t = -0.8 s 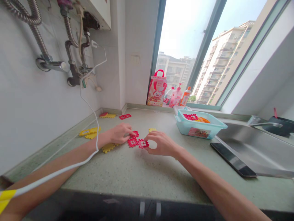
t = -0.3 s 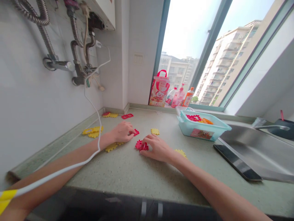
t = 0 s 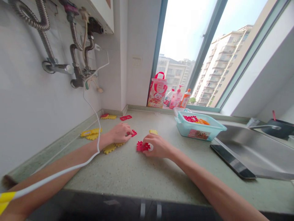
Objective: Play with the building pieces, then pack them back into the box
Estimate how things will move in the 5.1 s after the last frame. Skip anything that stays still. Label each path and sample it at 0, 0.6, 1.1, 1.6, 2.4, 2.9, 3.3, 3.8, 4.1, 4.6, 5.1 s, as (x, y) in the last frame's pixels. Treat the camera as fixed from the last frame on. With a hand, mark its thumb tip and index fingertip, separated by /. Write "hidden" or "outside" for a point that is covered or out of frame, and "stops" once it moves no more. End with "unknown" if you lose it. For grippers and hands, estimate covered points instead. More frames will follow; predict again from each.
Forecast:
red square building piece: (134, 133) (134, 131) (140, 137) (147, 137) hidden hidden hidden hidden hidden hidden hidden
red square building piece: (104, 115) (104, 115) (104, 115) (115, 121) (134, 131) (142, 138) (146, 144) (169, 119) (192, 118) hidden hidden
long red building piece: (125, 117) (125, 117) (125, 117) (125, 117) (125, 117) (126, 117) (131, 123) (135, 133) (135, 133) (142, 139) (191, 109)
left hand: (131, 135)/(133, 137) (131, 134)/(135, 134) (125, 128)/(130, 124) (115, 122)/(110, 116) (126, 132)/(132, 128) (126, 129)/(126, 120) (127, 130)/(128, 129) (130, 135)/(132, 127) (129, 135)/(131, 128) (135, 143)/(138, 134) (132, 132)/(132, 129)
right hand: (145, 151)/(144, 147) (197, 114)/(198, 116) (144, 144)/(142, 135) (149, 140)/(147, 136) (180, 115)/(177, 115) (142, 146)/(139, 142) (146, 147)/(144, 145) (168, 124)/(164, 120) (191, 115)/(192, 115) (144, 145)/(144, 143) (191, 114)/(192, 110)

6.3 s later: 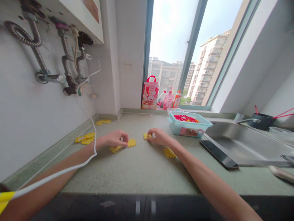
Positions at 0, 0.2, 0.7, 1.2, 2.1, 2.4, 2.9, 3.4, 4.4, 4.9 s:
yellow square building piece: (147, 136) (143, 133) (142, 139) (191, 111) hidden hidden hidden hidden hidden hidden
yellow square building piece: (131, 143) (135, 142) (138, 140) (188, 108) hidden hidden hidden hidden hidden hidden
yellow square building piece: (116, 149) (126, 146) (127, 145) (127, 145) (126, 146) (129, 147) (164, 137) (170, 151) hidden hidden
yellow square building piece: (107, 122) (107, 122) (107, 122) (107, 122) (107, 122) (109, 122) (133, 129) (155, 134) (153, 133) (149, 131)
yellow square building piece: (99, 123) (99, 123) (99, 123) (99, 123) (102, 123) (103, 122) (129, 127) (150, 130) (149, 130) (142, 133)
long yellow building piece: (85, 138) (85, 138) (85, 138) (85, 138) hidden hidden (100, 138) (123, 138) (122, 138) (127, 140)
left hand: (128, 147)/(126, 144) (131, 142)/(131, 141) (126, 135)/(123, 137) (125, 136)/(123, 138) (110, 126)/(105, 121) (112, 128)/(108, 123) (129, 138)/(131, 130) (151, 142)/(152, 135) (150, 140)/(150, 135) (138, 126)/(135, 127)
right hand: (148, 139)/(148, 136) (144, 137)/(143, 133) (141, 142)/(140, 137) (188, 112)/(191, 111) (130, 156)/(127, 146) (132, 151)/(131, 148) (169, 140)/(167, 138) (169, 155)/(167, 151) (174, 126)/(171, 122) (146, 135)/(146, 130)

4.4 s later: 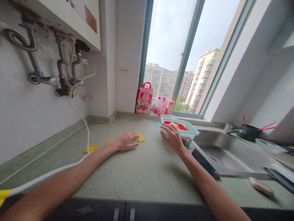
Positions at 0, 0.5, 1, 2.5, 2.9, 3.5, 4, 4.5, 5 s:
yellow square building piece: (141, 139) (138, 136) (153, 128) hidden hidden hidden hidden hidden hidden
yellow square building piece: (138, 135) (131, 138) (131, 138) (141, 138) (134, 147) (185, 120) hidden hidden hidden
long yellow building piece: (110, 142) (115, 144) (114, 143) (114, 143) (128, 149) (180, 117) hidden hidden hidden
yellow square building piece: (92, 149) (92, 149) (92, 149) (92, 149) (92, 149) (92, 149) (92, 149) (108, 159) (149, 130)
left hand: (138, 145)/(139, 140) (126, 130)/(124, 131) unknown
right hand: (162, 133)/(159, 128) (135, 140)/(136, 135) (154, 132)/(152, 129) (140, 142)/(140, 138) (133, 152)/(132, 148) (180, 121)/(184, 118) (189, 121)/(191, 120) (118, 168)/(113, 154) (151, 135)/(149, 131)

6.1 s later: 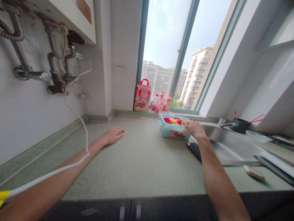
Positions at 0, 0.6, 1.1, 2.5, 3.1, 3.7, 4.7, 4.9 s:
light blue plastic box: (175, 127) (176, 127) (176, 127) (141, 127) stops
clear lid with blue handle: (166, 114) (166, 114) (166, 114) (166, 114) (166, 119) (168, 116) (145, 104) (139, 111)
left hand: (123, 134)/(124, 132) (123, 134)/(124, 132) (123, 134)/(124, 132) (124, 134)/(123, 120) stops
right hand: (182, 121)/(185, 126) (186, 121)/(186, 124) (191, 121)/(192, 120) (165, 125)/(163, 119) (167, 124)/(169, 121) (166, 122)/(170, 117) (154, 103)/(152, 101) (148, 109)/(146, 107)

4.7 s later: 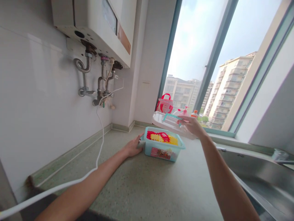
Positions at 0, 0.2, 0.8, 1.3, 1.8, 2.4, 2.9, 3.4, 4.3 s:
clear lid with blue handle: (173, 122) (166, 129) (164, 135) (164, 136) (165, 136) (166, 137) stops
left hand: (141, 149)/(144, 134) (141, 149)/(143, 134) (142, 149)/(144, 134) (142, 148)/(142, 132) (144, 142)/(140, 127) (139, 141)/(139, 127) (138, 143)/(143, 128) (145, 146)/(148, 133) (146, 143)/(147, 133)
right hand: (179, 120)/(176, 117) (172, 125)/(169, 123) (170, 131)/(167, 130) (169, 133)/(166, 132) (169, 134)/(168, 135) (169, 134)/(167, 134) (168, 134)/(167, 134) (169, 132)/(167, 129) (182, 144)/(178, 137)

